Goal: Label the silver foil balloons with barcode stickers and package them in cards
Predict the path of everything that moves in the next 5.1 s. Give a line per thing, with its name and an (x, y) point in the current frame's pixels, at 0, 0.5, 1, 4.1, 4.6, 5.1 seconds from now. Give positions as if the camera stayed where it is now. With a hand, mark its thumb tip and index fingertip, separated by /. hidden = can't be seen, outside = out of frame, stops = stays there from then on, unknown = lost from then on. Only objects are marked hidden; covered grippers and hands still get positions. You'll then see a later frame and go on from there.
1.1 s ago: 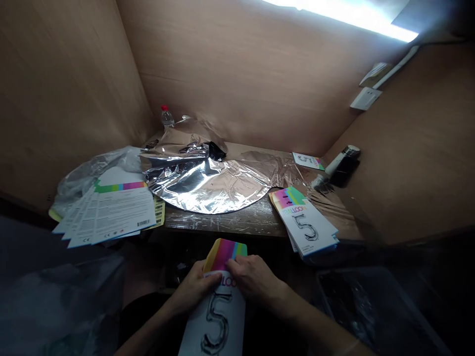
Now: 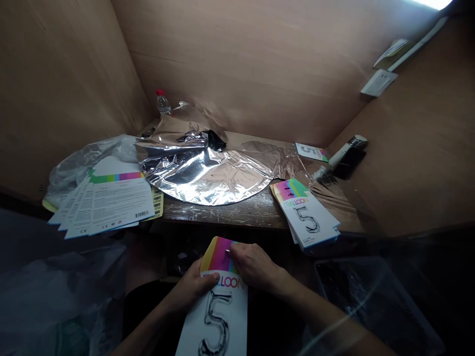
first stack of number 5 balloon cards: (218, 305) (216, 302) (221, 310) (268, 271) (309, 214) (309, 214)
second stack of number 5 balloon cards: (108, 202) (108, 202) (108, 202) (108, 202) (106, 203) (131, 199)
left hand: (222, 275)/(228, 265) (221, 273)/(226, 263) (224, 277)/(227, 274) (216, 252)/(218, 252) (73, 216)/(64, 217) (106, 202)/(102, 202)
right hand: (235, 259)/(233, 259) (235, 265)/(234, 265) (235, 279)/(231, 278) (287, 242)/(283, 245) unknown

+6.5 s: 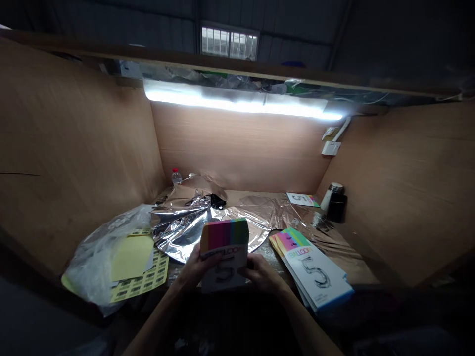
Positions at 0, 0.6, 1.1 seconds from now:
second stack of number 5 balloon cards: (224, 257) outside outside
left hand: (223, 253)/(222, 247) (234, 335)/(237, 335) (240, 353)/outside
right hand: (238, 272)/(233, 271) (245, 323)/(249, 334) outside/(247, 355)

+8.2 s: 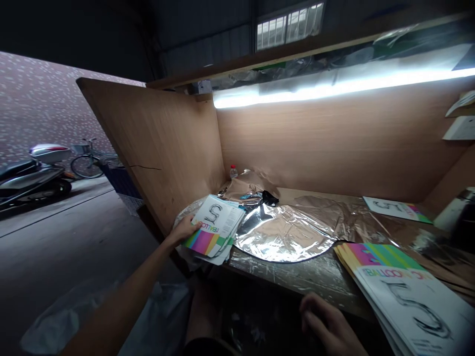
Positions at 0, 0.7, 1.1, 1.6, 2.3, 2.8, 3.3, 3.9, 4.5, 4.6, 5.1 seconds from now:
third stack of number 5 balloon cards: (212, 224) (250, 233) (264, 246) (295, 255) (275, 267) (289, 245) (293, 232) (282, 235) (301, 233) (302, 231) (285, 238)
left hand: (203, 223)/(200, 222) (243, 232)/(243, 230) (247, 239)/(248, 233) (295, 279)/(298, 250) (254, 237)/(257, 229) (279, 239)/(276, 225) (271, 237)/(270, 231) (273, 235)/(271, 235) (300, 260)/(304, 259) (299, 256)/(295, 237) (283, 231)/(277, 217)
right hand: (300, 309)/(301, 316) (265, 228)/(264, 229) (289, 239)/(286, 236) (294, 249)/(295, 244) (292, 245)/(290, 245) (307, 243)/(302, 236) (308, 255)/(306, 245) (298, 250)/(293, 239) (304, 245)/(299, 251) (309, 243)/(308, 254) (305, 239)/(303, 237)

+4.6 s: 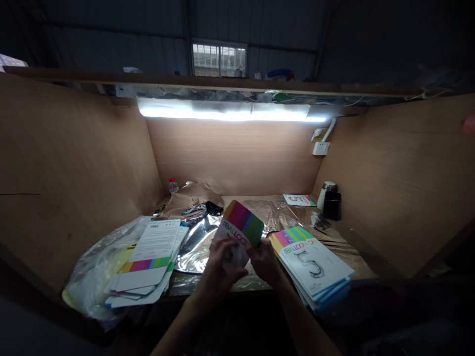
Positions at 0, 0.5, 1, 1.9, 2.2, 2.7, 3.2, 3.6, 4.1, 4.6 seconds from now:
third stack of number 5 balloon cards: (237, 235) (225, 246) (219, 352) outside outside outside outside outside outside outside
small dark metal poking tool: hidden hidden hidden hidden hidden (234, 325) (246, 326) (255, 327) (259, 330) (266, 313)
left hand: (237, 258)/(232, 242) (221, 240)/(217, 228) (218, 307)/(225, 304) (232, 353)/outside (235, 348)/outside (225, 346)/(228, 340) (232, 350)/(240, 337) (214, 329)/(221, 327) (216, 327)/(225, 341) (226, 315)/(234, 324)
right hand: (243, 244)/(244, 254) (242, 242)/(241, 240) (259, 311)/(262, 314) outside outside (243, 337)/(242, 338) (241, 350)/(240, 348) (242, 327)/(254, 338) (244, 339)/(242, 333) (251, 316)/(251, 310)

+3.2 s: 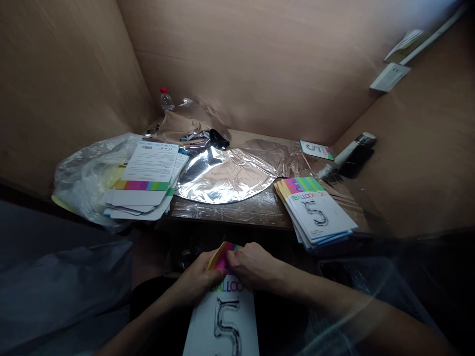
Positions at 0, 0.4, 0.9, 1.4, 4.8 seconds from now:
third stack of number 5 balloon cards: (225, 307) (223, 291) (228, 293) (237, 281) (323, 214)
fourth stack of number 5 balloon cards: (147, 176) (147, 176) (147, 176) (147, 176) (179, 182)
small dark metal poking tool: (243, 252) (252, 254) (256, 258) (266, 248) hidden
left hand: (231, 273)/(238, 261) (213, 253)/(220, 248) (215, 249)/(222, 258) (226, 243)/(232, 249) (167, 184)/(161, 181)
right hand: (236, 266)/(235, 264) (240, 253)/(249, 260) (242, 264)/(239, 256) (252, 250)/(249, 242) unknown

